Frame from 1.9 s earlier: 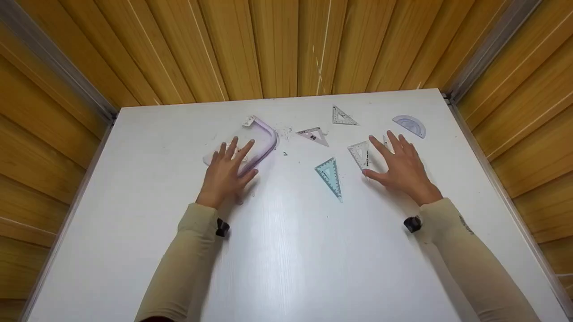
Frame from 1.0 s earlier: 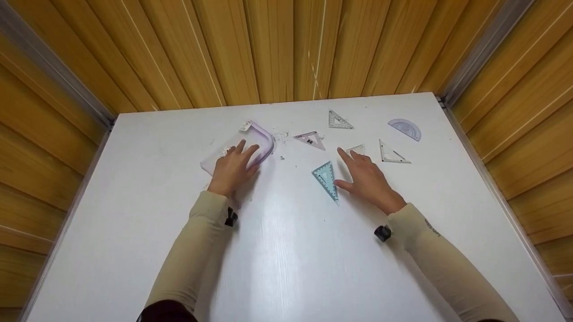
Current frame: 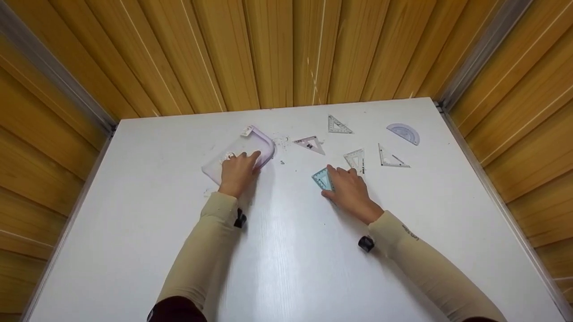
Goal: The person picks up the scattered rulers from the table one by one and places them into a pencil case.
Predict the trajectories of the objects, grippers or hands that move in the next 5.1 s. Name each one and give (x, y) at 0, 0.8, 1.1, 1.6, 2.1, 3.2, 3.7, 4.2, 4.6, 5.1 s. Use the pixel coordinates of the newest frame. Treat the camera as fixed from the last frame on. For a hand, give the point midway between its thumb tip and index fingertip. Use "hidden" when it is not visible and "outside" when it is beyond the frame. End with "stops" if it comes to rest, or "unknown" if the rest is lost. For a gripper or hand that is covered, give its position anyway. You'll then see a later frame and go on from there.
clear pencil case with purple trim: (241, 157) (241, 156) (243, 156) (251, 156) (255, 157) (253, 155) stops
teal triangle ruler: (324, 181) (332, 175) (332, 174) (333, 173) (335, 171) (338, 171) (338, 153) (334, 141) (329, 137) (312, 133)
left hand: (263, 164) (260, 160) (257, 158) (255, 155) (250, 154) (245, 155) stops
right hand: (330, 181) (342, 176) (342, 175) (343, 175) (346, 173) (349, 169) (350, 150) (346, 139) (340, 135) (323, 131)

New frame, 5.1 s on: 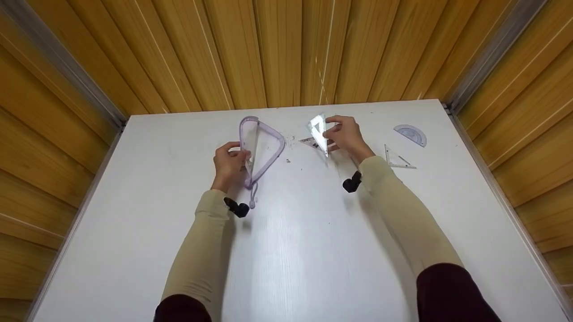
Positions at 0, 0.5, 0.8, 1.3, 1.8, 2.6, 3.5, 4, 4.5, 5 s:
teal triangle ruler: (319, 131) (300, 132) (292, 131) (279, 134) (269, 138) (262, 146) stops
right hand: (329, 130) (311, 131) (303, 131) (290, 133) (279, 138) (270, 146) (271, 146) (274, 144) (274, 141) (280, 127)

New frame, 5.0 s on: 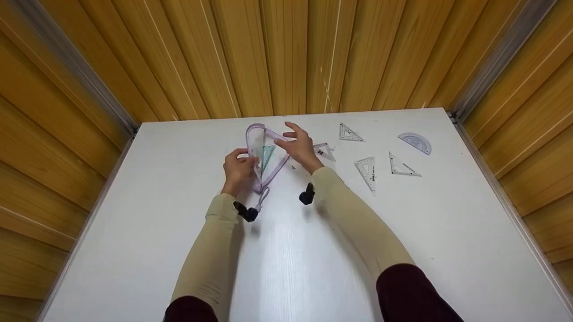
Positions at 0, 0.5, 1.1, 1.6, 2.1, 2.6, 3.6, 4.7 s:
right hand: (285, 134) (298, 132) (318, 129) (325, 134) (325, 140) (324, 149) (325, 149) (333, 143)

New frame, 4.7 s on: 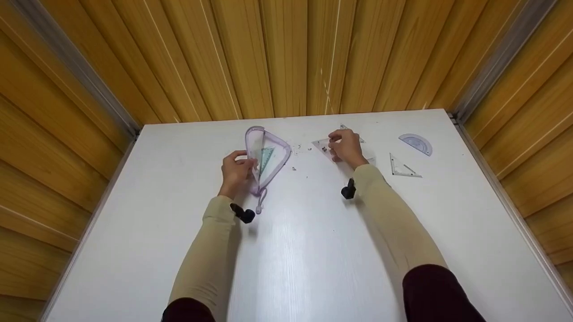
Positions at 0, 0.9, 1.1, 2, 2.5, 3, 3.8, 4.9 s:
pinkish clear triangle ruler: (326, 148) (328, 139) (328, 139) (311, 138) (296, 140) (281, 144) (269, 152) (267, 155)
right hand: (333, 144) (338, 133) (338, 132) (322, 132) (307, 135) (293, 140) (279, 149) (277, 151)

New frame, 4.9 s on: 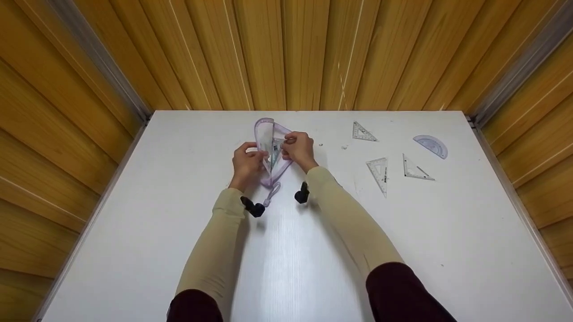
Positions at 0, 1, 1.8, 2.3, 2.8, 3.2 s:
right hand: (287, 145) (291, 143) (299, 133) (314, 125) (330, 117) (342, 116)

